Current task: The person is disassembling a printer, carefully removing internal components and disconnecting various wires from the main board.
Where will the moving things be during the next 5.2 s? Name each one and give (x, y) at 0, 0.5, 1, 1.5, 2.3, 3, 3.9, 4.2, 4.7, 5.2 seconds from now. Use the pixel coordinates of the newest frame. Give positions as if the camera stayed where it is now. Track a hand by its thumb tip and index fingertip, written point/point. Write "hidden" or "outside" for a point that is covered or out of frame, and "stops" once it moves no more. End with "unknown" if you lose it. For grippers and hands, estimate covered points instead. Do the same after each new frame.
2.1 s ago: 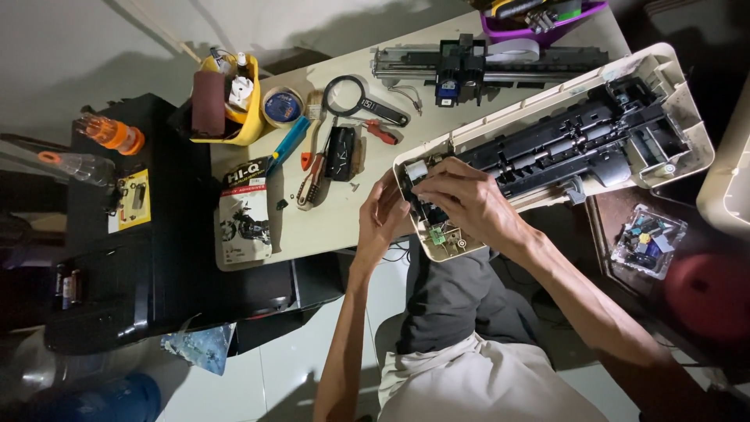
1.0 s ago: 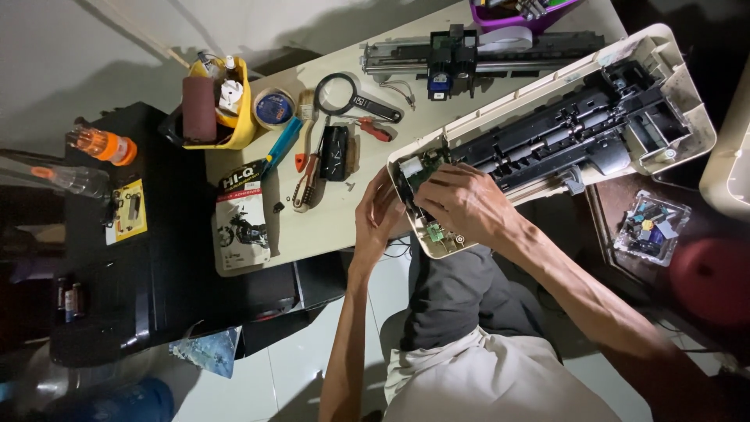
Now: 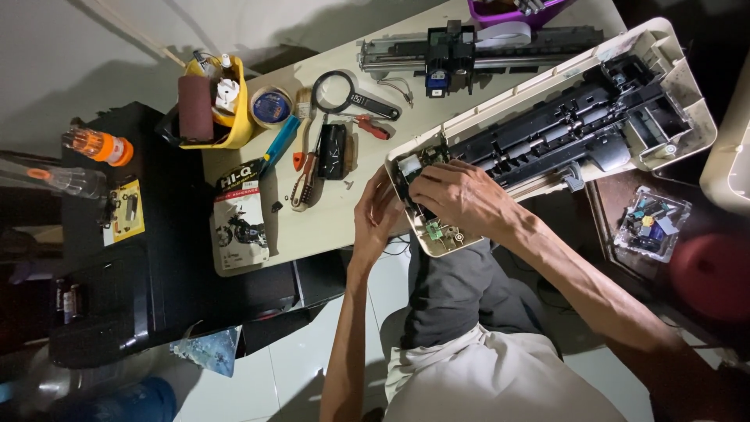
left hand: (407, 205)/(392, 163) (409, 198)/(408, 192) (420, 195)/(421, 197) (425, 196)/(423, 197) (424, 201)/(424, 195) (406, 191)/(376, 151) (409, 194)/(389, 153) (406, 194)/(386, 153) (403, 193)/(387, 155) (405, 194)/(393, 157)
right hand: (422, 201)/(421, 200) (420, 195)/(414, 192) (421, 194)/(418, 187) (425, 193)/(425, 190) (427, 200)/(437, 196) (445, 192)/(438, 187) (444, 197)/(423, 197) (452, 194)/(425, 197) (445, 157)/(427, 156) (444, 181)/(425, 179)

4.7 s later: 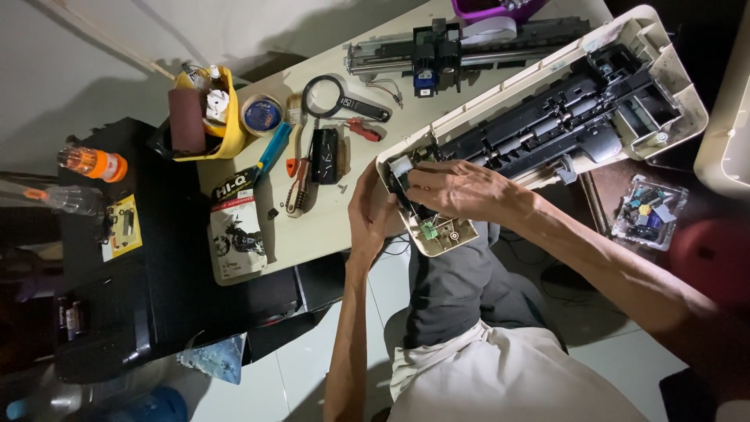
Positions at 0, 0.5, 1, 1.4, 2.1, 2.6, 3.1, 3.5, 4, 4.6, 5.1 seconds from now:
left hand: (395, 196)/(377, 158) (397, 196)/(384, 159) (398, 198)/(382, 158) (398, 198)/(383, 159) (396, 198)/(382, 160) (395, 197)/(381, 160) (398, 198)/(384, 159) (407, 198)/(386, 157) stops
right hand: (436, 157)/(418, 157) (436, 181)/(418, 180) (434, 192)/(415, 195) (436, 187)/(418, 192) (437, 182)/(422, 189) (437, 177)/(424, 185) (435, 172)/(423, 179) (423, 189)/(415, 193) (428, 187)/(422, 191) (431, 192)/(420, 191) (437, 179)/(422, 179)

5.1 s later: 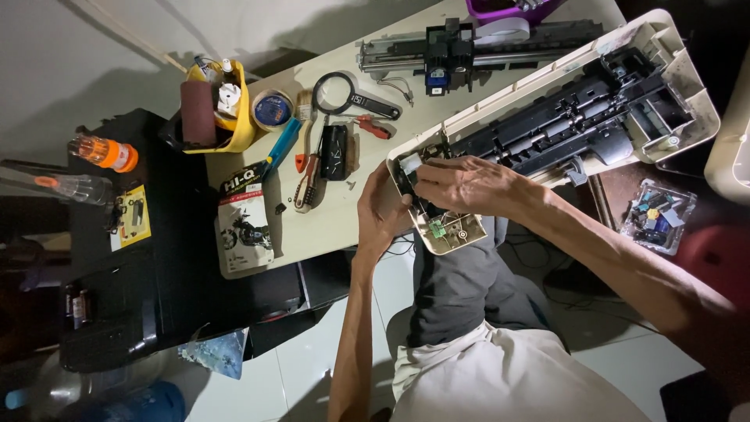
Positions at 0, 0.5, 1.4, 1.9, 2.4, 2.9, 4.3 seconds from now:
left hand: (414, 196)/(394, 158) (415, 198)/(395, 157) (417, 197)/(394, 158) (427, 204)/(379, 152) (438, 207)/(430, 194) (435, 209)/(432, 200) (433, 204)/(426, 199)
right hand: (443, 180)/(428, 179) (454, 165)/(435, 165) (437, 186)/(429, 188) (427, 209)/(423, 206) (437, 192)/(445, 205) (428, 191)/(430, 191) (429, 193)/(438, 199)

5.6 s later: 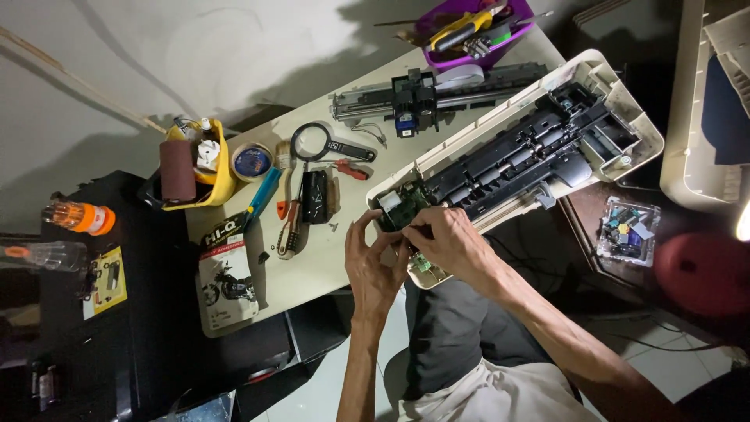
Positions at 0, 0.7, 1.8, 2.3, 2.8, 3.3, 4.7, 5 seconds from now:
left hand: (403, 240)/(400, 239) (406, 239)/(399, 235) (399, 242)/(398, 235) (395, 246)/(397, 234) (397, 255)/(401, 237) (399, 251)/(408, 234) (403, 237)/(408, 233) (406, 239)/(404, 241)
right hand: (405, 236)/(414, 237) (400, 240)/(410, 234) (403, 232)/(411, 231) (398, 245)/(408, 235) (396, 246)/(408, 237) (405, 241)/(406, 239) (412, 223)/(411, 232) (418, 224)/(414, 234)

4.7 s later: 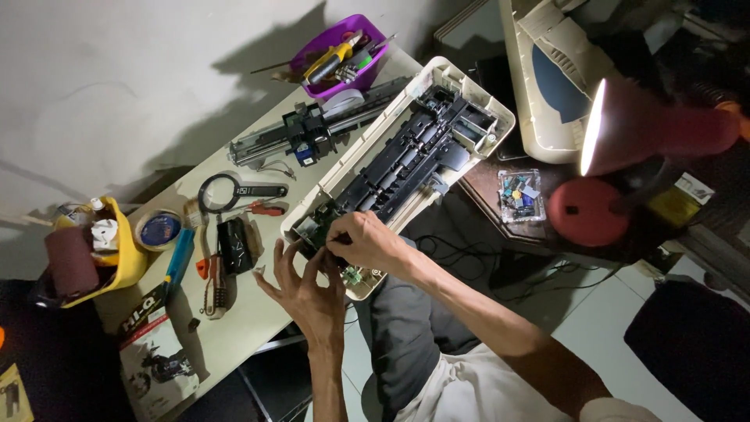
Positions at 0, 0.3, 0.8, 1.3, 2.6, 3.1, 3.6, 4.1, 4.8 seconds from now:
left hand: (325, 255)/(328, 251) (327, 256)/(327, 259) (327, 255)/(329, 257) (325, 256)/(326, 261) (322, 259)/(326, 265) (321, 258)/(322, 259) (326, 264)/(324, 257) (324, 269)/(320, 263) (316, 271)/(308, 256)
right hand: (330, 240)/(331, 249) (336, 240)/(335, 250) (332, 237)/(338, 249) (325, 238)/(335, 248) (325, 243)/(335, 242) (326, 247)/(340, 253) (325, 250)/(348, 248) (323, 257)/(344, 257) (329, 263)/(334, 262)

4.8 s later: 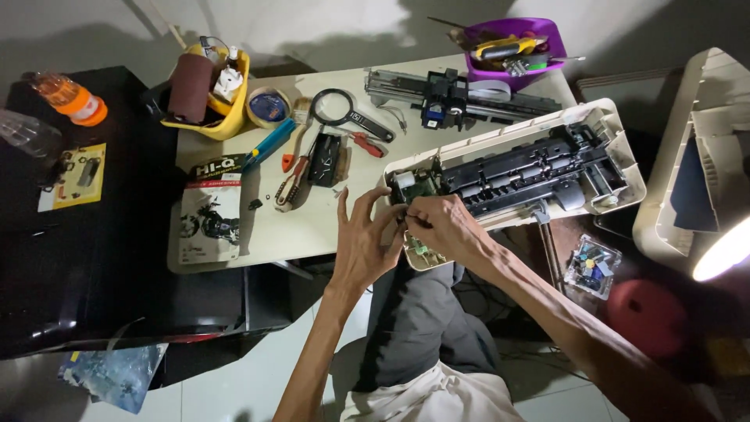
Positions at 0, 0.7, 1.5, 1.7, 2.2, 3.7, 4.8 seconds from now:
left hand: (404, 225)/(405, 208) (404, 218)/(403, 213) (408, 215)/(403, 215) (409, 216)/(401, 215) (404, 218)/(403, 214) (409, 222)/(416, 215) (414, 223)/(417, 226)
right hand: (412, 225)/(416, 226) (408, 220)/(424, 222) (409, 211)/(416, 214) (410, 216)/(415, 219) (416, 214)/(417, 217) (416, 218)/(420, 216) (409, 211)/(435, 222)

